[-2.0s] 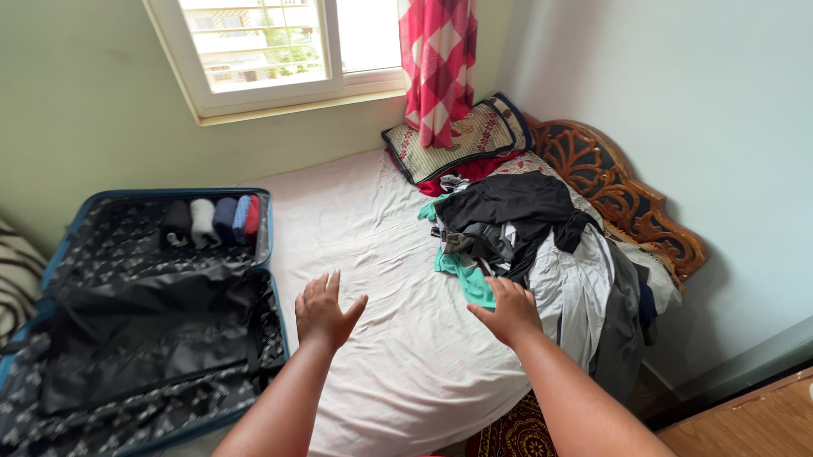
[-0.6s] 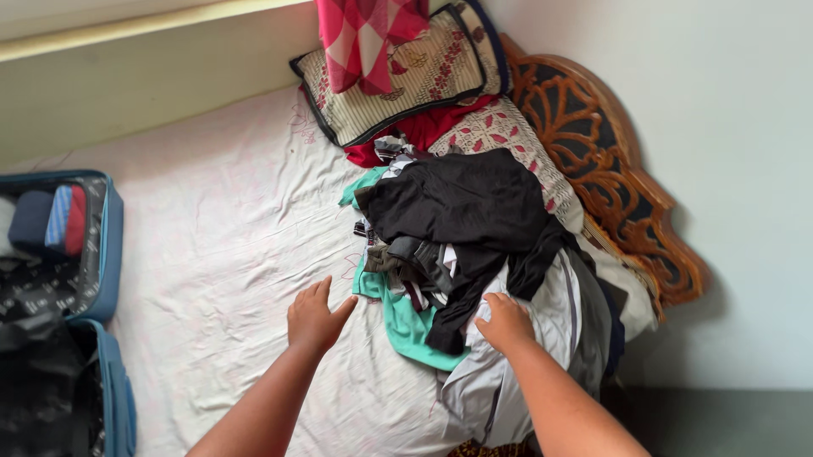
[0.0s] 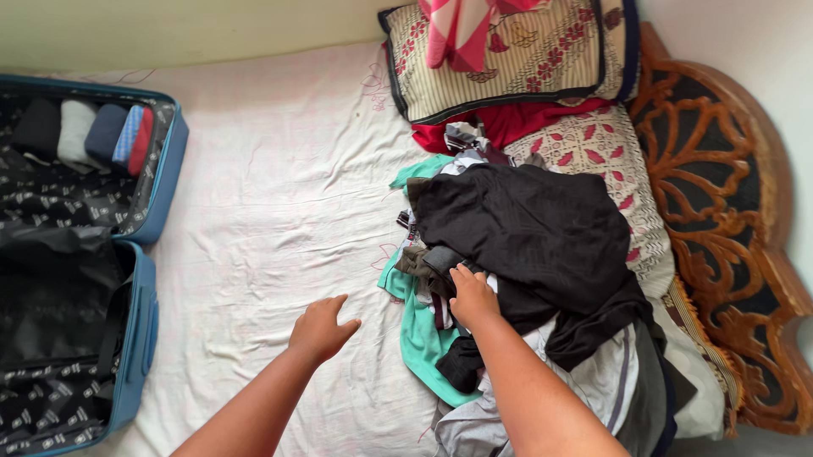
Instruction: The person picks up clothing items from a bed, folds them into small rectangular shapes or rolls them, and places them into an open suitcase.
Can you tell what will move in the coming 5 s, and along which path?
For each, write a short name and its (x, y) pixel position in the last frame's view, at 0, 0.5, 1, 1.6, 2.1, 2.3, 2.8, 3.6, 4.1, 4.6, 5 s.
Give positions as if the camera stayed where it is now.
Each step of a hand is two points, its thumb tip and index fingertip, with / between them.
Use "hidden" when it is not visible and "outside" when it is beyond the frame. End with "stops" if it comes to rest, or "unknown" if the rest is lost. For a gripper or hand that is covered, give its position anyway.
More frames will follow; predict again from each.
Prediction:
dark grey drawstring pants: (467, 269) (475, 273) (480, 274) (503, 301) (578, 284) (610, 250) (627, 213) (460, 240) (187, 251) outside (28, 325)
left hand: (360, 321)/(343, 294) (335, 343)/(321, 317) (346, 348)/(341, 309) (355, 356)/(360, 317) (346, 366)/(354, 325) (339, 374)/(347, 332) (330, 342)/(331, 296) (344, 248)/(346, 209) outside unknown
right hand: (453, 302)/(454, 268) (468, 308)/(465, 285) (471, 302)/(472, 288) (502, 261)/(511, 259) (595, 221)/(606, 228) (671, 172)/(688, 190) outside unknown

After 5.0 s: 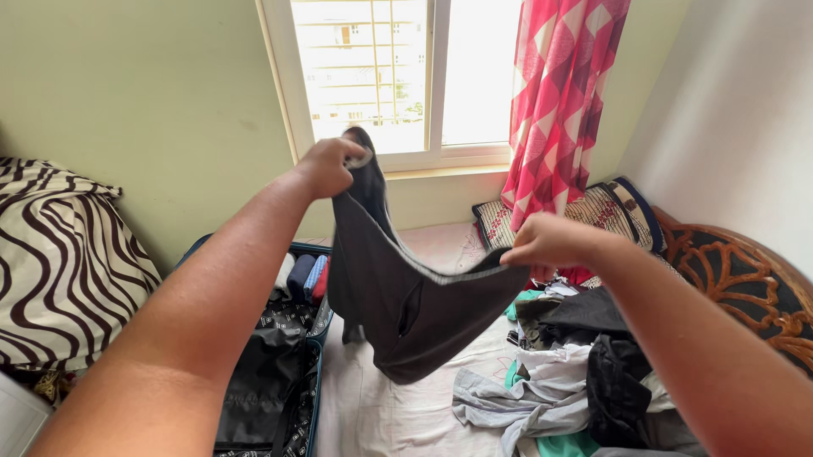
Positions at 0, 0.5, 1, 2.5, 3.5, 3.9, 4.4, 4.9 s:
dark grey drawstring pants: (413, 305) (387, 350) (402, 352) (443, 402) (430, 392) (397, 380) (403, 313) (423, 315)
left hand: (341, 174)/(363, 154) (388, 221)/(413, 211) (390, 256)/(401, 248) (446, 301)/(451, 303) (418, 306)/(425, 293) (335, 313)/(358, 302) (271, 268)/(283, 259) (350, 212)/(355, 217)
right hand: (503, 259)/(519, 271) (434, 281)/(437, 255) (441, 257)/(433, 254) (531, 328)/(527, 333) (484, 329)/(490, 318) (481, 311)/(483, 306) (566, 249)/(564, 243) (547, 212)/(544, 207)

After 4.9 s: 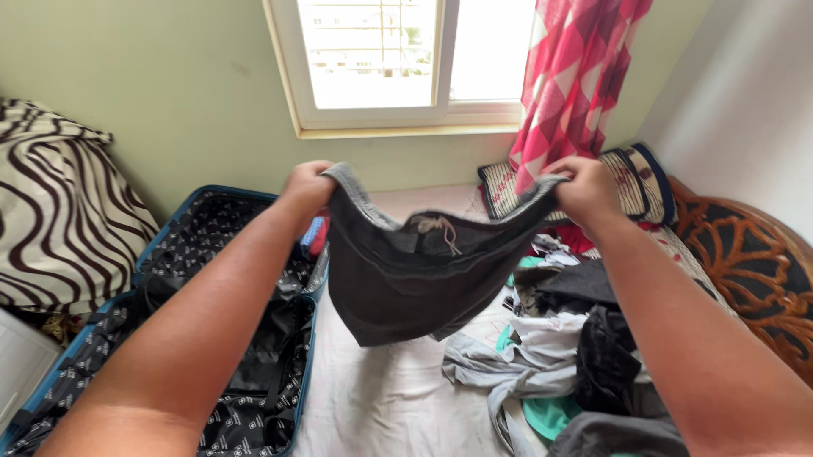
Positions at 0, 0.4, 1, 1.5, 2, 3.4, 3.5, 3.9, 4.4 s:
dark grey drawstring pants: (413, 279) (513, 265) (636, 262) (806, 151) (708, 245) stops
white fringed towel: (546, 335) (546, 335) (546, 335) (546, 335) (546, 335) (567, 340) (565, 345) (567, 312) (615, 268)
left hand: (341, 172)/(347, 177) (564, 166)/(573, 162) (697, 168)/(704, 143) (602, 192)/(595, 182) (554, 259)/(549, 254) (488, 327)/(482, 324) (476, 330)/(470, 325) (466, 320)/(461, 316) (585, 298)/(567, 258)
right hand: (547, 178)/(544, 172) (570, 182)/(553, 181) (684, 158)/(669, 159) outside (689, 356)/(684, 341) (592, 362)/(589, 346) (584, 362)/(589, 341) (609, 312)/(607, 306) (696, 260)/(675, 250)

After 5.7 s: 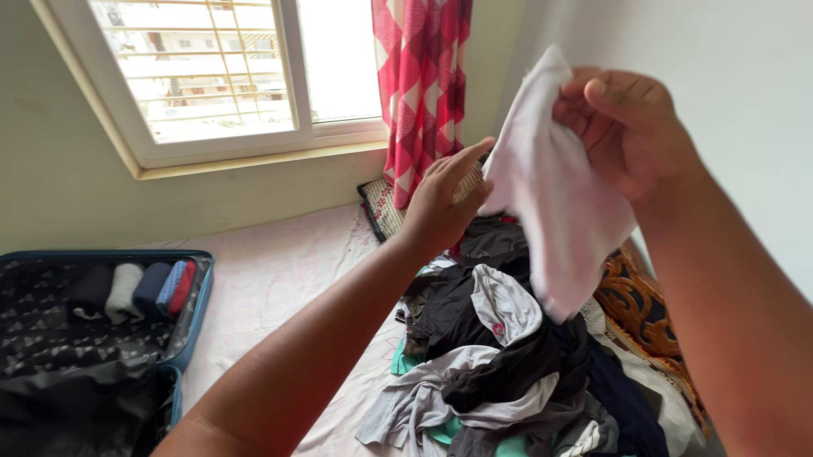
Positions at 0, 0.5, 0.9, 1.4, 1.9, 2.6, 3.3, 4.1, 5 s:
white fringed towel: (553, 197) (393, 330) (371, 274) (308, 267) (296, 280) (195, 275) (249, 337) (223, 368) (230, 396)
left hand: (487, 187)/(484, 143) (423, 230)/(431, 208) (341, 188)/(338, 189) (2, 175)/(14, 171) outside (154, 125)/(145, 66) (155, 211)/(170, 210) outside (245, 275)/(238, 271)
right hand: (597, 87)/(576, 89) (463, 178)/(458, 160) (436, 191)/(433, 186) (548, 210)/(542, 211) (512, 168)/(508, 165) (250, 218)/(263, 224) (262, 220)/(269, 216) (379, 222)/(377, 228) (245, 265)/(251, 268)

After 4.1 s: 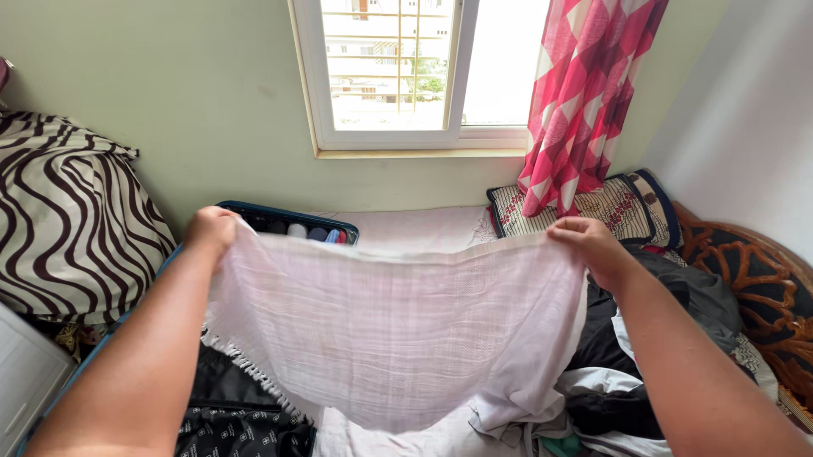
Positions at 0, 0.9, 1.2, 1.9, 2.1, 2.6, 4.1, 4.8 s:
white fringed towel: (400, 328) (439, 349) (427, 339) (414, 286) (426, 288) (471, 331) (514, 332) (432, 372)
left hand: (229, 220)/(236, 218) (442, 253)/(431, 249) (413, 243)/(405, 240) (293, 207)/(287, 208) (290, 220)/(287, 218) (487, 272)/(476, 257) (458, 255)/(459, 252) (429, 280)/(443, 274)
right hand: (551, 231)/(546, 236) (441, 245)/(441, 249) (452, 255)/(458, 258) (553, 231)/(559, 232) (561, 229)/(560, 228) (504, 228)/(500, 230) (618, 268)/(609, 264) (471, 322)/(456, 308)

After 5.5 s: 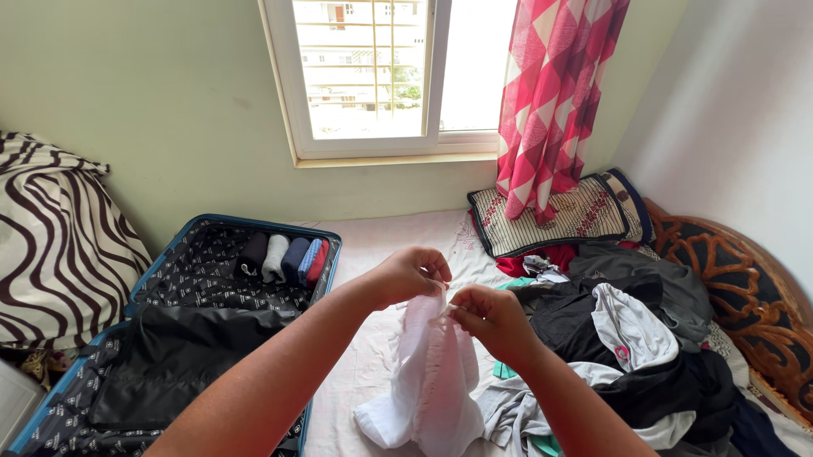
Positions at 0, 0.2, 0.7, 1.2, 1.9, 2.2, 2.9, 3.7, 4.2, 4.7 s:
white fringed towel: (429, 374) (438, 377) (455, 386) (459, 388) (458, 390) (447, 377) (298, 350) (333, 353) (392, 348) (426, 322)
left hand: (438, 294)/(449, 283) (450, 293)/(454, 278) (461, 294)/(471, 272) (470, 299)/(472, 283) (464, 305)/(468, 287) (433, 281)/(443, 257) (172, 140)/(167, 112) (154, 195)/(152, 173) (209, 201)/(211, 182) (226, 233)/(242, 226)
right hand: (452, 312)/(452, 312) (458, 311)/(458, 309) (476, 312)/(473, 300) (472, 309)/(477, 305) (469, 304)/(485, 312) (458, 321)/(463, 324) (489, 441)/(476, 430) (566, 281)/(571, 274) (632, 246)/(640, 254) (639, 231)/(644, 226)

